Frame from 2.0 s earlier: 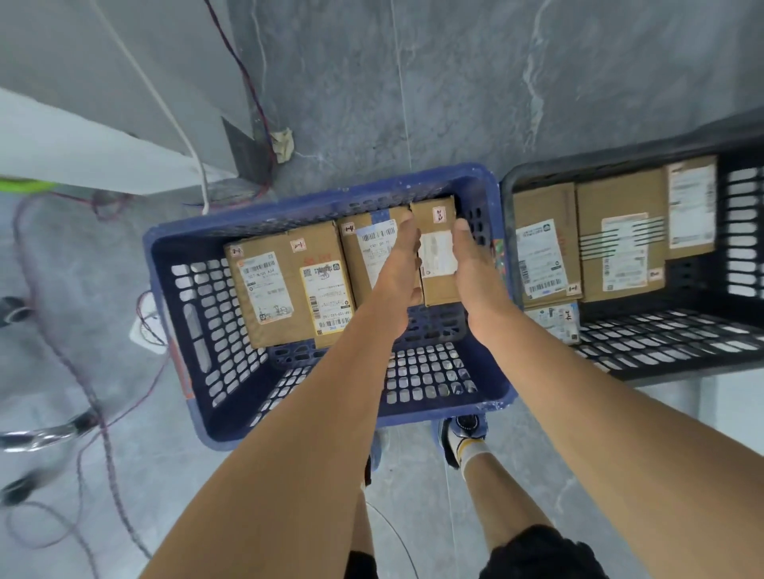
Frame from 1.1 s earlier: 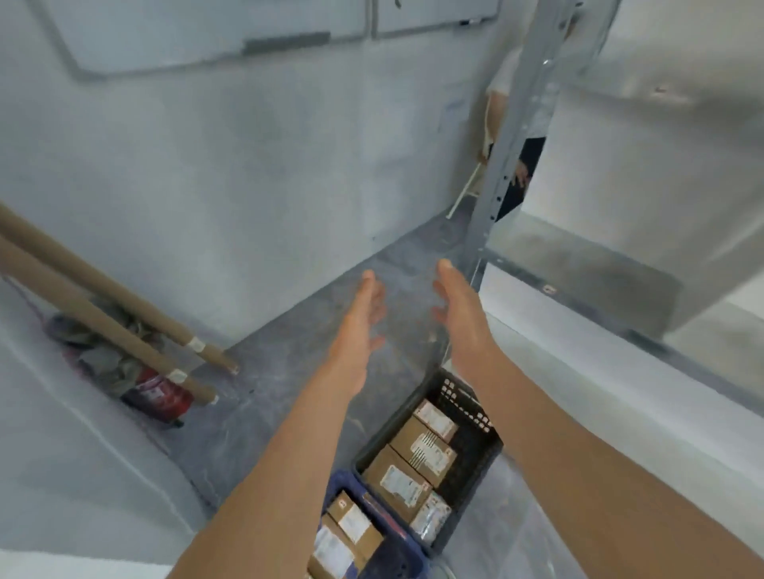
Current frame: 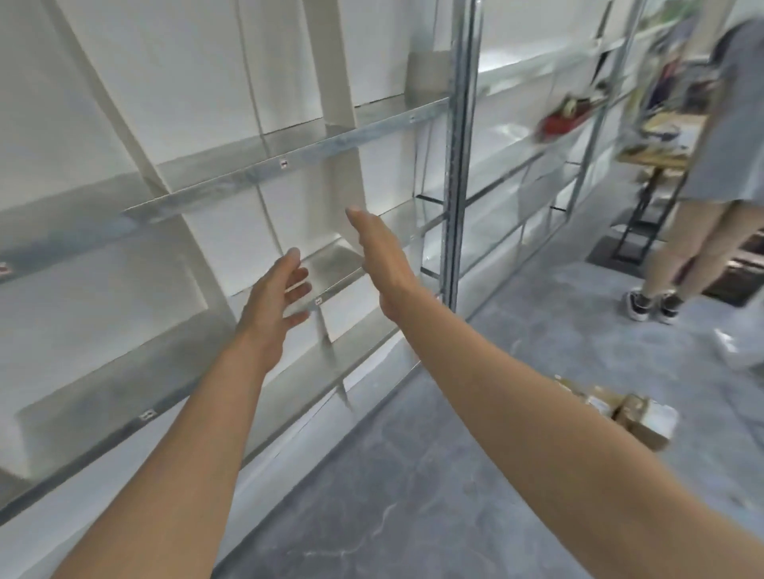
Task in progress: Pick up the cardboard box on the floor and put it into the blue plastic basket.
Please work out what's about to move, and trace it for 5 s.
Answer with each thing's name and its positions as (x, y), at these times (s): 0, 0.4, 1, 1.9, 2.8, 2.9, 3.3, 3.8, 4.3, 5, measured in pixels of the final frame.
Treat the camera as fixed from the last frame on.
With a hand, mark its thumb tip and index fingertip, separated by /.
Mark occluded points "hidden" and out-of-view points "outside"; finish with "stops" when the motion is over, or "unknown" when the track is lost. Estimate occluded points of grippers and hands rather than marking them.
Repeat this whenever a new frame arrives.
long cardboard box with yellow-cornered label: hidden hidden (554, 402) (554, 402) (554, 402) (554, 402) (554, 403) (563, 361) (572, 278) (499, 182)
left hand: (300, 249)/(307, 260) (485, 230)/(487, 244) (554, 266)/(554, 281) (577, 309)/(573, 324) (555, 372)/(554, 383) (556, 373)/(554, 384) (555, 373)/(560, 387) (557, 337)/(567, 347) (562, 257)/(572, 265) (497, 167)/(506, 168)
right hand: (348, 209)/(348, 213) (540, 203)/(532, 208) (628, 265)/(622, 284) (625, 321)/(616, 336) (580, 385)/(568, 388) (579, 386)/(568, 394) (574, 387)/(559, 395) (589, 350)/(574, 347) (601, 261)/(584, 262) (534, 163)/(515, 168)

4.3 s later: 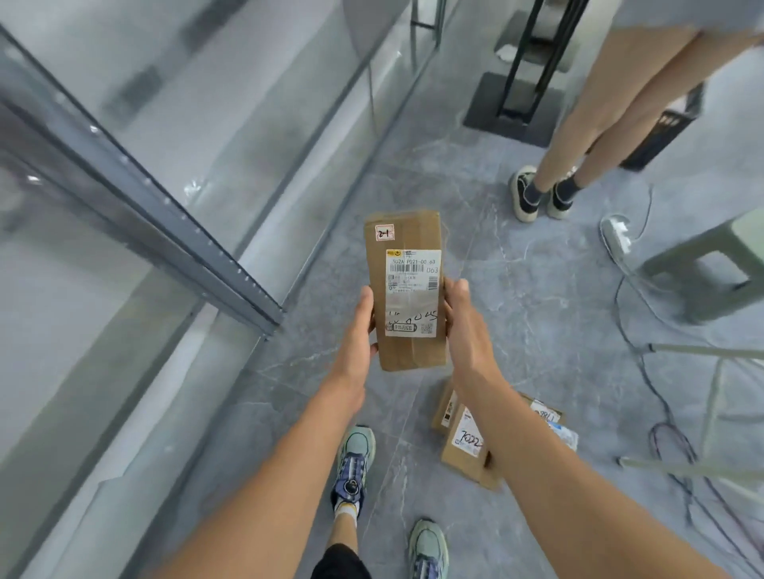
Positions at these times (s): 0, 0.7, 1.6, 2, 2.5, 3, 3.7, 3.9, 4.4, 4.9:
long cardboard box with yellow-cornered label: (408, 290) hidden hidden hidden hidden hidden hidden hidden outside outside

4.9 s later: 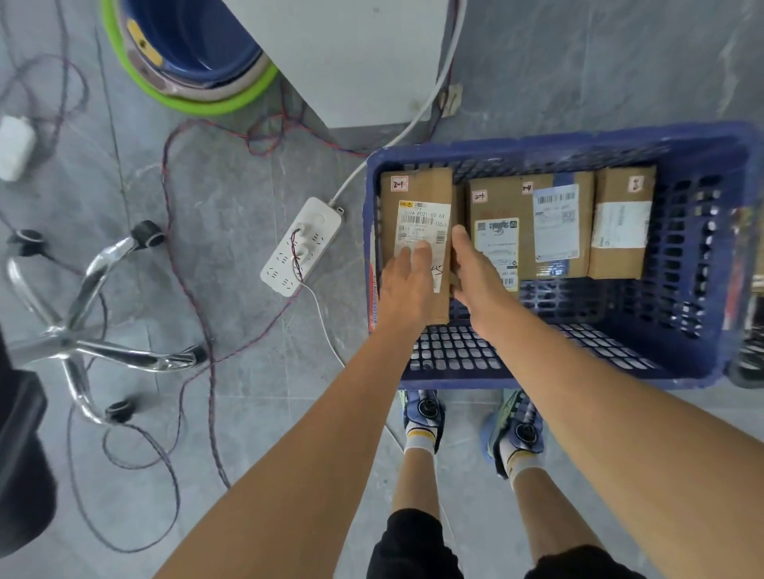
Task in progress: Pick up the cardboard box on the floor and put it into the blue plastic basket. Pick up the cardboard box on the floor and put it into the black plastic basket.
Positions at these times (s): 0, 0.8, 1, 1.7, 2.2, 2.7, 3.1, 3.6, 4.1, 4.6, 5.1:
long cardboard box with yellow-cornered label: (417, 242) (409, 217) stops
left hand: (429, 240)/(426, 246) outside/(720, 14) unknown
right hand: (452, 231)/(423, 242) outside unknown

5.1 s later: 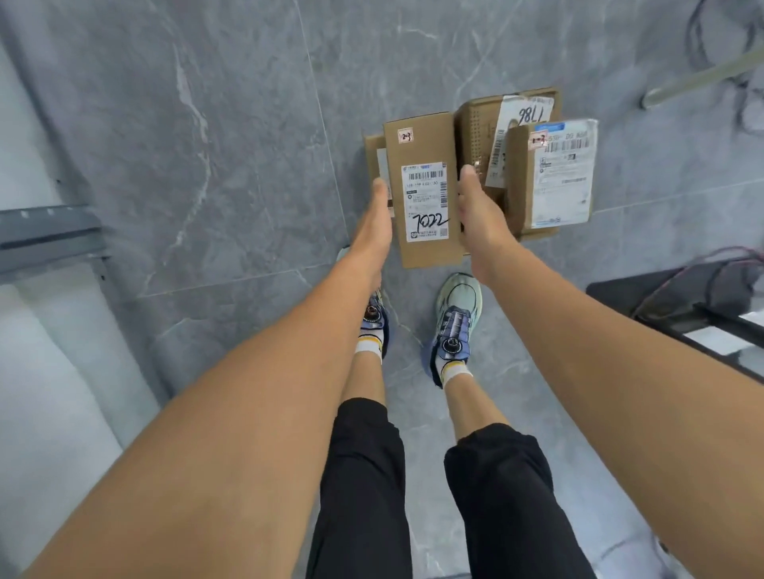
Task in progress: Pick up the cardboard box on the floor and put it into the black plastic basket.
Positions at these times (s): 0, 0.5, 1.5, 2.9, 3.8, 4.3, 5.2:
long cardboard box marked 7022: (425, 191) (424, 193) (322, 64) hidden hidden hidden outside
left hand: (384, 183)/(397, 197) (394, 172)/(417, 182) (184, 53)/(283, 45) unknown
right hand: (470, 173)/(446, 188) (447, 165)/(443, 184) outside/(329, 51) unknown

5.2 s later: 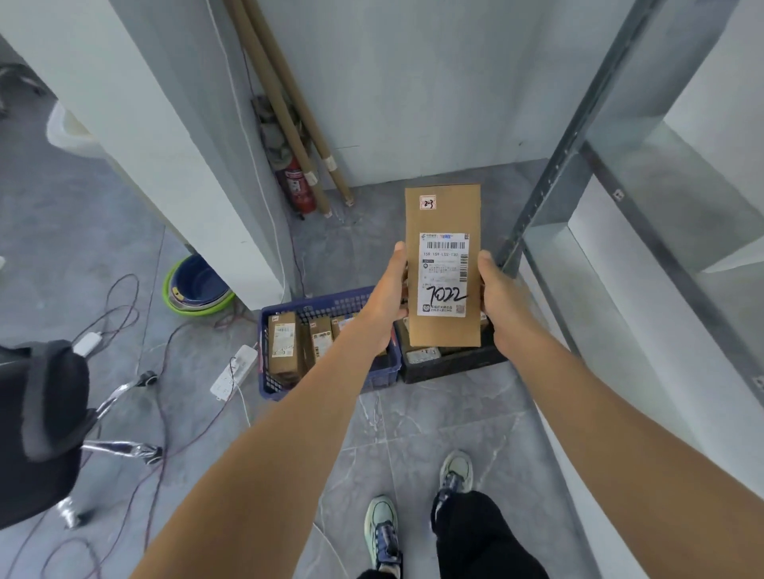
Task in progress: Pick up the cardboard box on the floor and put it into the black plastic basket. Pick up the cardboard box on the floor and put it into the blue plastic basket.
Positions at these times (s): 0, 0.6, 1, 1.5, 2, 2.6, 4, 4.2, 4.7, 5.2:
long cardboard box marked 7022: (443, 266) (444, 261) (432, 298) (415, 313) (411, 318) (415, 294) hidden hidden hidden hidden
left hand: (402, 246)/(426, 259) (436, 248)/(427, 279) (424, 289)/(424, 305) (419, 311)/(406, 316) (423, 334)/(410, 334) (424, 281)/(415, 288) outside outside unknown
right hand: (485, 255)/(465, 268) (463, 258)/(451, 267) (449, 295)/(440, 301) (428, 310)/(422, 313) (423, 305)/(416, 317) (437, 274)/(435, 283) outside outside unknown

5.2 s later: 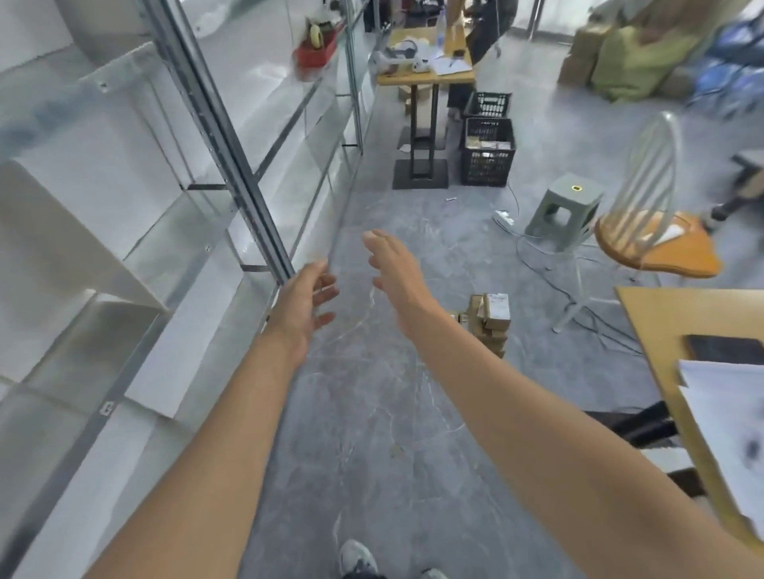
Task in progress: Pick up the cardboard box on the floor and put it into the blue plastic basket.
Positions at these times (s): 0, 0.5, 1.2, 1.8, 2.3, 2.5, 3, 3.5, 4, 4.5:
small flat cardboard box with white label: (446, 327) (446, 327) (446, 327) (446, 327) (446, 327) (446, 326) (444, 329) (434, 301) (419, 197) (376, 80)
left hand: (328, 263)/(336, 272) (390, 256)/(392, 265) (445, 248)/(446, 254) (446, 288)/(446, 294) (440, 309)/(443, 309) (441, 311)/(445, 315) (436, 310)/(439, 318) (423, 283)/(431, 289) (406, 183)/(416, 186) (365, 63)/(374, 64)
right hand: (364, 238)/(367, 235) (420, 251)/(421, 260) (471, 254)/(467, 260) (467, 285)/(467, 298) (457, 309)/(448, 316) (457, 312)/(449, 318) (455, 315)/(446, 318) (450, 284)/(440, 291) (442, 180)/(431, 187) (407, 62)/(394, 71)

